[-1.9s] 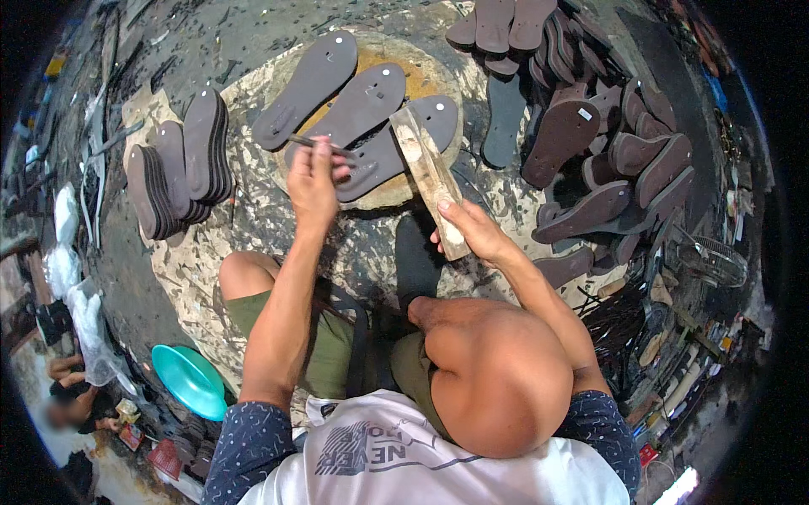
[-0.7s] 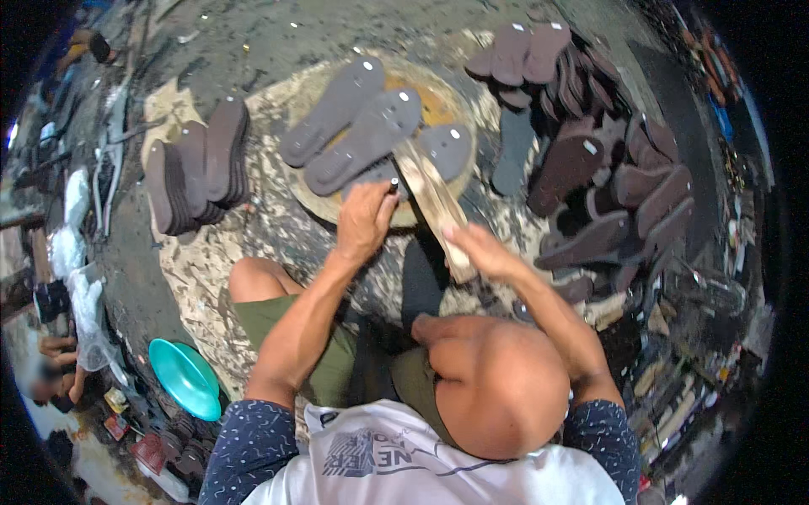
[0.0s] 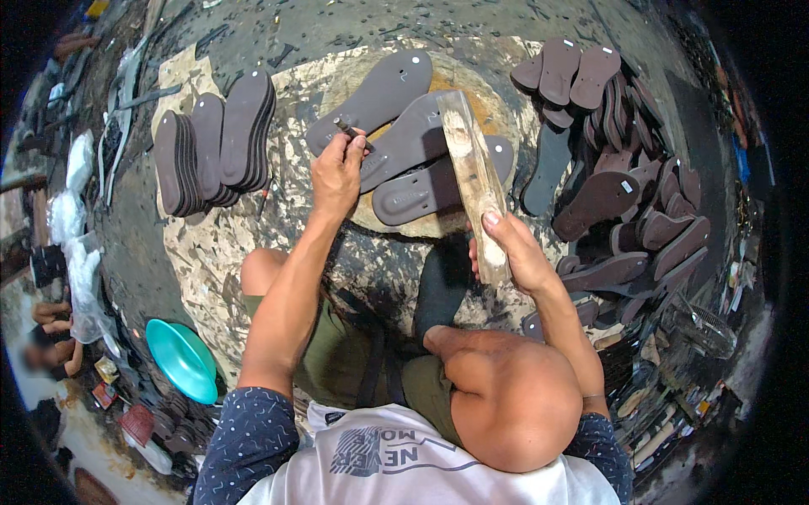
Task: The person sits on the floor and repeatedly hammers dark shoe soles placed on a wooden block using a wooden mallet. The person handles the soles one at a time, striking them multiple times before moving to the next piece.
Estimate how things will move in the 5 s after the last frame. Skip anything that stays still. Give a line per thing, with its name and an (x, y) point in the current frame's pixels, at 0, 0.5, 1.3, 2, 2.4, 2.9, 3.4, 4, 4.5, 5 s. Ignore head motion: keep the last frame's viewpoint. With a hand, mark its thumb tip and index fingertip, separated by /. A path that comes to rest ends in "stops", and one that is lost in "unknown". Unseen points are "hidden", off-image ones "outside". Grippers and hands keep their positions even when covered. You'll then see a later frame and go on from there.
wooden mallet block: (474, 184) (468, 157) (443, 177) (446, 170) (417, 180) (433, 151) (414, 149) outside (408, 126) (402, 132)
metal hole punch: (354, 135) (352, 134) (330, 127) (369, 159) (338, 138) (302, 116) (321, 103) (318, 104) (322, 102) (339, 118)
left hand: (361, 138)/(361, 136) (357, 136)/(360, 135) (333, 123)/(341, 124) (379, 165)/(378, 159) (382, 177)/(383, 161) (299, 113)/(301, 105) (324, 103)/(324, 101) (324, 108)/(322, 103) (312, 95)/(313, 97) (348, 120)/(347, 120)
right hand: (488, 213)/(471, 224) (484, 186)/(466, 199) (454, 197)/(441, 212) (459, 195)/(445, 214) (438, 218)/(441, 207) (444, 173)/(437, 169) (423, 167)/(420, 161) outside/(439, 15) (420, 139)/(412, 140) (409, 143)/(404, 158)

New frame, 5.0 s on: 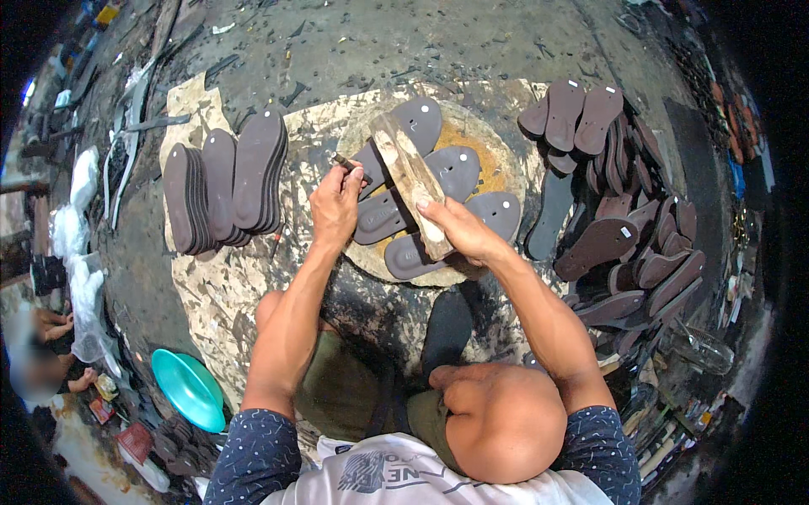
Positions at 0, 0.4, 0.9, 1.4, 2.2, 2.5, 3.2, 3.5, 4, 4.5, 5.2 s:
wooden mallet block: (412, 186) (591, 270) (421, 182) (547, 257) (514, 254) (518, 268) (518, 263) (533, 255) (480, 192) (461, 211) (498, 156)
metal hole punch: (350, 168) (379, 171) hidden hidden hidden hidden hidden hidden (448, 233) (366, 218) (391, 228)
dark brown shoe sole: (389, 146) (389, 146) (389, 146) (433, 166) (657, 182) (671, 209) stops
dark brown shoe sole: (411, 198) (411, 198) (411, 198) (454, 192) (639, 180) (676, 181) stops
dark brown shoe sole: (257, 168) (257, 168) (257, 168) (257, 168) (257, 168) (257, 168) (269, 134) (428, 158) (464, 239) stops
dark brown shoe sole: hidden hidden hidden hidden hidden hidden hidden (424, 174) (401, 173) stops
left hand: (359, 171)/(357, 170) (375, 180)/(373, 171) (399, 227)/(391, 216) (391, 211)/(397, 168) (662, 262)/(691, 196) (379, 121)/(353, 96) (274, 176)/(249, 146) (388, 200)/(385, 159) (447, 242)/(441, 228) (366, 212)/(371, 216) (392, 226)/(392, 214)
right hand: (419, 198)/(413, 210) (453, 239)/(449, 204) (420, 225)/(432, 196) (519, 284)/(550, 267) (490, 287)/(512, 276) (498, 294)/(517, 280) (494, 293)/(513, 284) (506, 296)/(529, 270) (479, 229)/(497, 197) (460, 246)/(468, 227) (474, 216)/(496, 185)

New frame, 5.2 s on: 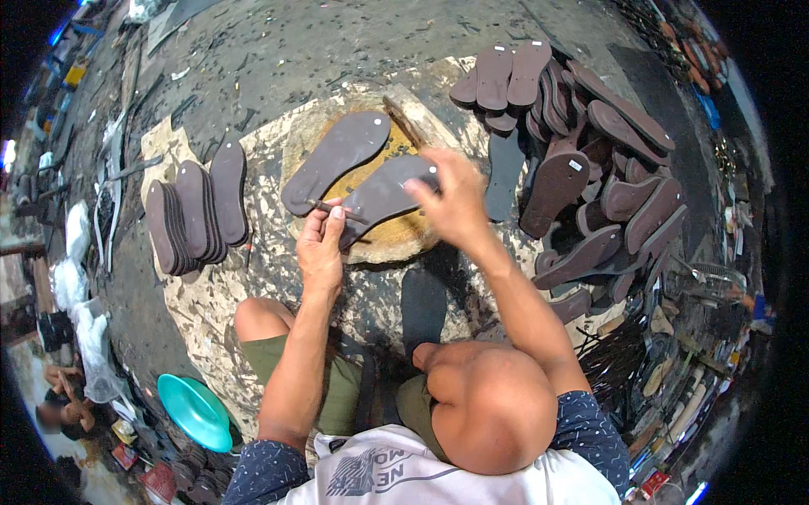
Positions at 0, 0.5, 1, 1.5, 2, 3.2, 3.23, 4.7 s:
wooden mallet block: (421, 124) (427, 130) (475, 173) (429, 230) (557, 121) (533, 214) (396, 238) (381, 180)
metal hole punch: (339, 212) (310, 233) (312, 224) (328, 193) (335, 191) (380, 212) (378, 211) (291, 172)
left hand: (338, 209)/(339, 201) (306, 229)/(313, 230) (307, 218)/(301, 205) (335, 194)/(337, 190) (345, 199)/(340, 191) (379, 222)/(376, 210) (375, 224)/(373, 212) (293, 168)/(298, 173)
right hand: (411, 184)/(428, 151) (445, 165)/(471, 136) (498, 189)/(455, 192) (439, 250)/(432, 261) (564, 149)/(507, 111) (438, 280)/(442, 251) (431, 274)/(430, 249) (392, 192)/(395, 200)

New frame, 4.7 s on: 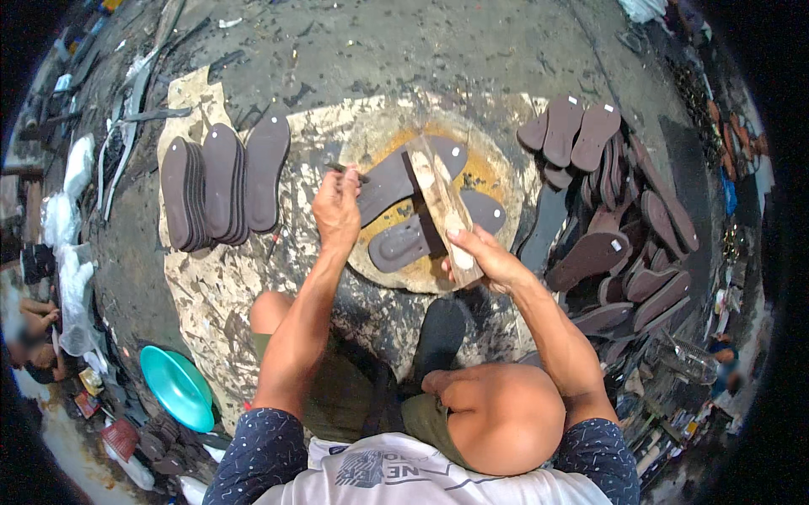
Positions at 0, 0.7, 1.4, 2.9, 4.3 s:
wooden mallet block: (444, 211) (447, 204) (432, 217) (505, 229) (498, 251)
metal hole punch: (348, 173) (373, 188) (282, 180) (447, 224) (414, 145)
left hand: (352, 170)/(353, 174) (381, 194)/(378, 189) (295, 180)/(300, 194) (459, 222)/(458, 221) (425, 142)/(422, 145)
right hand: (452, 227)/(447, 232) (460, 216)/(449, 231) (443, 242)/(435, 246) (496, 261)/(501, 250) (502, 276)/(490, 281)

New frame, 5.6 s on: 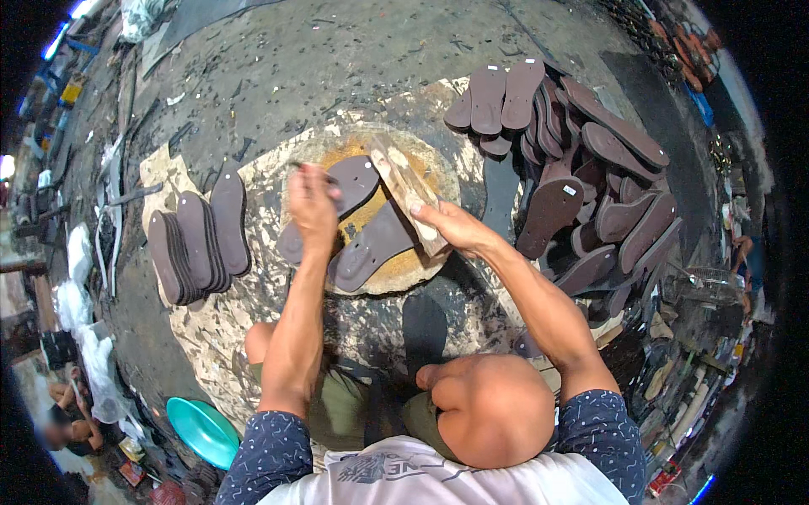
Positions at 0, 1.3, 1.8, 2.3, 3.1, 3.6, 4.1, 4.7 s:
wooden mallet block: (411, 199) hidden (486, 246) (482, 248) (433, 203) (447, 208) (451, 225) (446, 224)
metal hole punch: (315, 172) hidden hidden (451, 302) (385, 224) (369, 198) (393, 191) (411, 210)
dark brown shoe sole: (230, 222) (230, 222) (234, 212) (342, 172) (375, 231) stops
dark brown shoe sole: hidden hidden hidden (348, 182) (334, 190) stops
left hand: (324, 172)/(326, 177) (532, 206)/(531, 141) (253, 241)/(229, 221) (329, 215)/(321, 182) (388, 223)/(389, 220) (376, 197)/(379, 192) (399, 195)/(398, 192) (409, 207)/(409, 197)
right hand: (415, 214)/(409, 221) (460, 273)/(464, 270) (470, 277)/(481, 264) (471, 280)/(479, 266) (430, 235)/(423, 222) (448, 235)/(449, 222) (458, 246)/(448, 243) (460, 244)/(458, 231)

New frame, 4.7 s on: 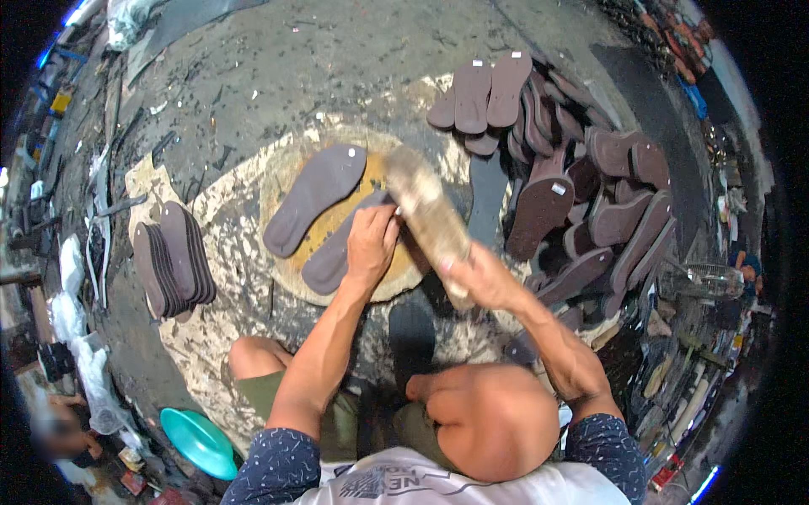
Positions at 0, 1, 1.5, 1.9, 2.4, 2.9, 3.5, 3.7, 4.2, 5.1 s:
wooden mallet block: (432, 227) (436, 111) (384, 186) (441, 188) (419, 219) (388, 223) (412, 245) (414, 246) (494, 181) (399, 253)
metal hole punch: (397, 212) (317, 159) (287, 168) (229, 247) (302, 250) (308, 255) (308, 221) (311, 223) (319, 221) (332, 244)
left hand: (395, 210)/(395, 199) (332, 161)/(329, 160) (288, 163)/(296, 164) (249, 249)/(234, 254) (290, 247)/(292, 234) (306, 254)/(310, 244) (313, 220)/(313, 214) (316, 222)/(316, 217) (327, 230)/(321, 223) (340, 249)/(338, 244)
right hand: (447, 248)/(445, 234) (464, 150)/(446, 160) (395, 198)/(400, 219) (445, 213)/(444, 210) (419, 249)/(413, 231) (395, 257)/(401, 235) (423, 263)/(419, 266) (423, 264)/(419, 267) (475, 258)/(441, 215) (412, 273)/(404, 270)

